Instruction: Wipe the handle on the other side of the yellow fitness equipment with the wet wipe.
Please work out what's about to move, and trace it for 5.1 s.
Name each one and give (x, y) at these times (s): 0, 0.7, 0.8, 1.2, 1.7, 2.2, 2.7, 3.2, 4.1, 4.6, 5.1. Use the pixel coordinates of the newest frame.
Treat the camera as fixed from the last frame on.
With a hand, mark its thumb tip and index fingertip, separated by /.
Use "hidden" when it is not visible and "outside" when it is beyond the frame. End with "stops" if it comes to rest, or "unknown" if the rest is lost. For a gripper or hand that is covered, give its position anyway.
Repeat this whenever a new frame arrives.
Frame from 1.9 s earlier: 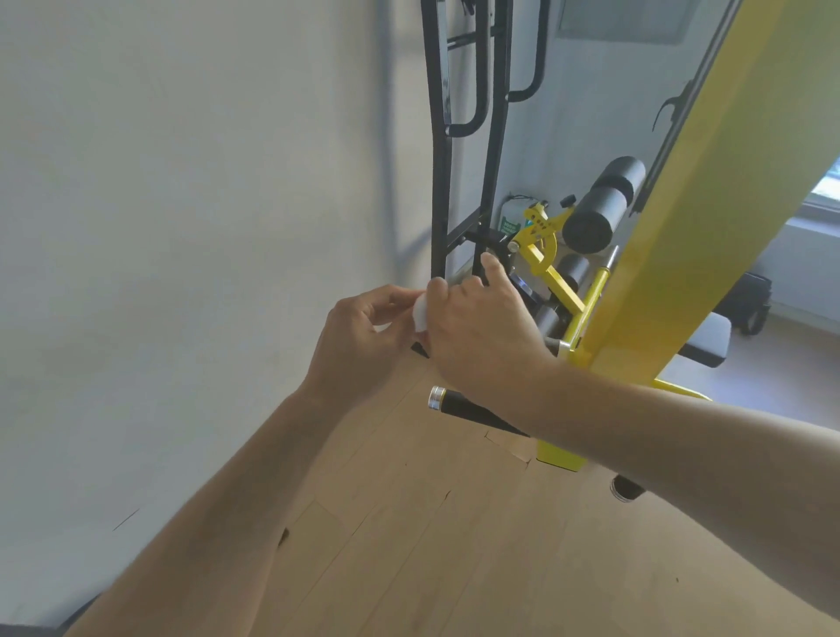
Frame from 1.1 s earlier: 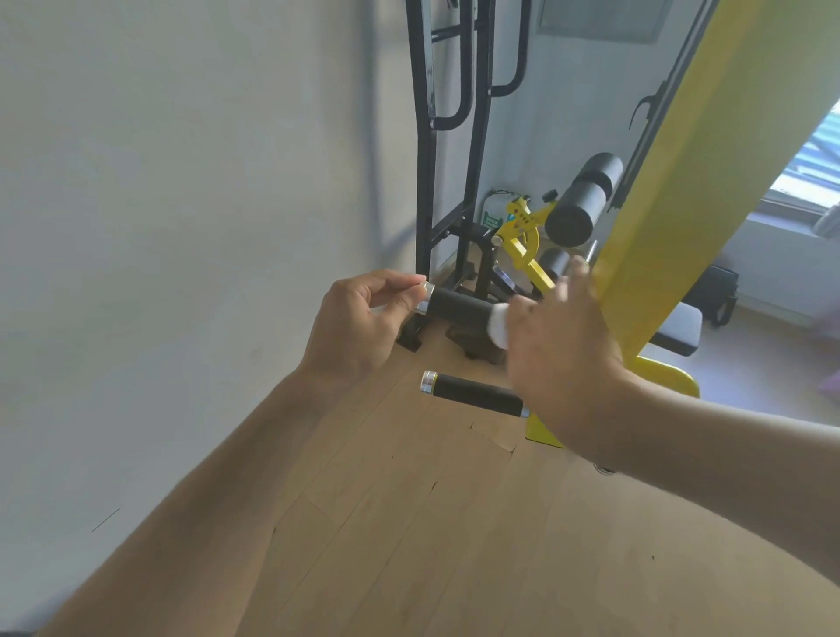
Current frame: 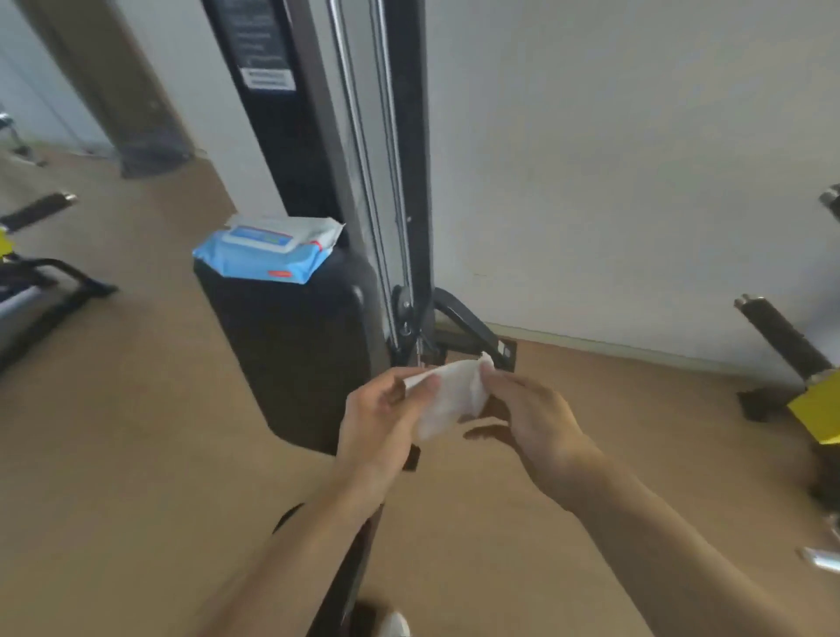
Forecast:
white wet wipe: (450, 394) outside outside outside outside outside outside outside outside outside outside
left hand: (437, 379)/(444, 379) outside outside outside outside outside outside outside outside outside outside
right hand: (483, 364)/(458, 389) outside outside outside outside outside outside outside outside outside outside

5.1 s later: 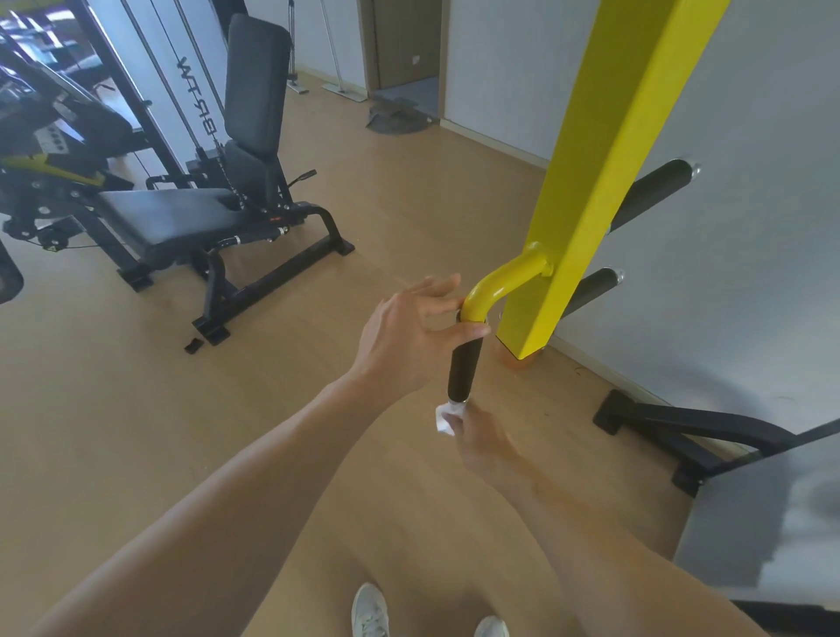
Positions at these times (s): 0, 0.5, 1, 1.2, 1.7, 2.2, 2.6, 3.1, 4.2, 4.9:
white wet wipe: (449, 416) (340, 325) (385, 238) (414, 213) (528, 197) (642, 151) (655, 163) (637, 225) (664, 199) (638, 194)
left hand: (491, 324)/(486, 307) (323, 282)/(339, 308) (384, 208)/(383, 233) (420, 180)/(415, 205) (537, 182)/(540, 185) (642, 140)/(658, 140) (713, 150)/(720, 160) (698, 156)/(706, 161) (696, 163)/(703, 171) (695, 163)/(699, 171)
right hand: (447, 411)/(445, 424) (343, 316)/(351, 324) (402, 215)/(389, 226) (429, 208)/(420, 210) (542, 188)/(539, 190) (626, 159)/(645, 158) (658, 152)/(678, 168) (625, 226)/(634, 228) (650, 185)/(668, 222) (632, 166)/(636, 222)

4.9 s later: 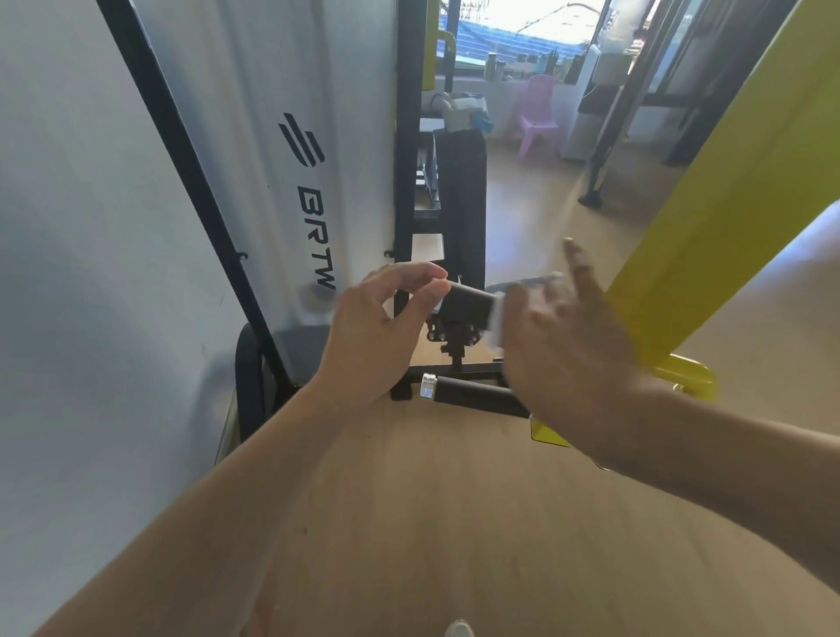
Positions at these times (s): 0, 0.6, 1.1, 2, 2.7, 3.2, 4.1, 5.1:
white wet wipe: (496, 322) (462, 385) (442, 390) (470, 408) (502, 403) (500, 399) (478, 394) (433, 395)
left hand: (441, 280)/(449, 276) (427, 290)/(437, 265) (417, 389)/(419, 374) (426, 381)/(430, 377) (430, 377)/(434, 374) stops
right hand: (519, 315)/(528, 312) (495, 395)/(461, 374) (458, 411)/(450, 388) (485, 409)/(486, 389) (516, 411)/(526, 382) (517, 396)/(529, 383) (487, 392)/(499, 379) (447, 391)/(451, 374)

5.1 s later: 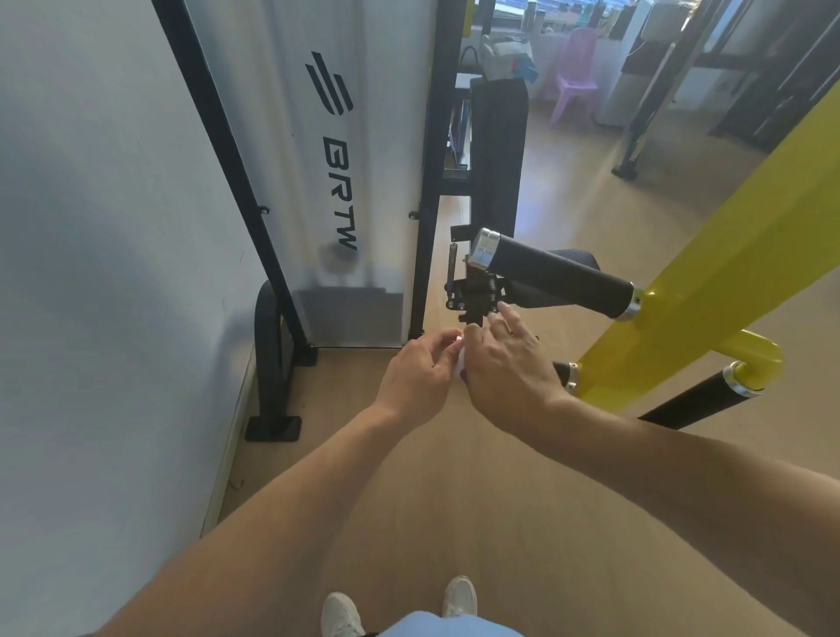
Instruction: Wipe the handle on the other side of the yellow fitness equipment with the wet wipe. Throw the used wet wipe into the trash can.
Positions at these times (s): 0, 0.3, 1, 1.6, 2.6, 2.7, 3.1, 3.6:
white wet wipe: (462, 359) (507, 363) (466, 356) (720, 449) (609, 437) (559, 472) (311, 559) outside
left hand: (464, 337)/(466, 335) (462, 336)/(463, 334) (460, 340)/(461, 329) (684, 440)/(681, 385) (670, 445)/(678, 372) (598, 463)/(602, 407) (283, 565)/(278, 540) outside
right hand: (478, 356)/(482, 338) (526, 366)/(536, 350) (482, 363)/(472, 342) (718, 444)/(703, 432) (601, 438)/(587, 441) (566, 483)/(558, 493) (311, 562)/(322, 555) (116, 631)/outside

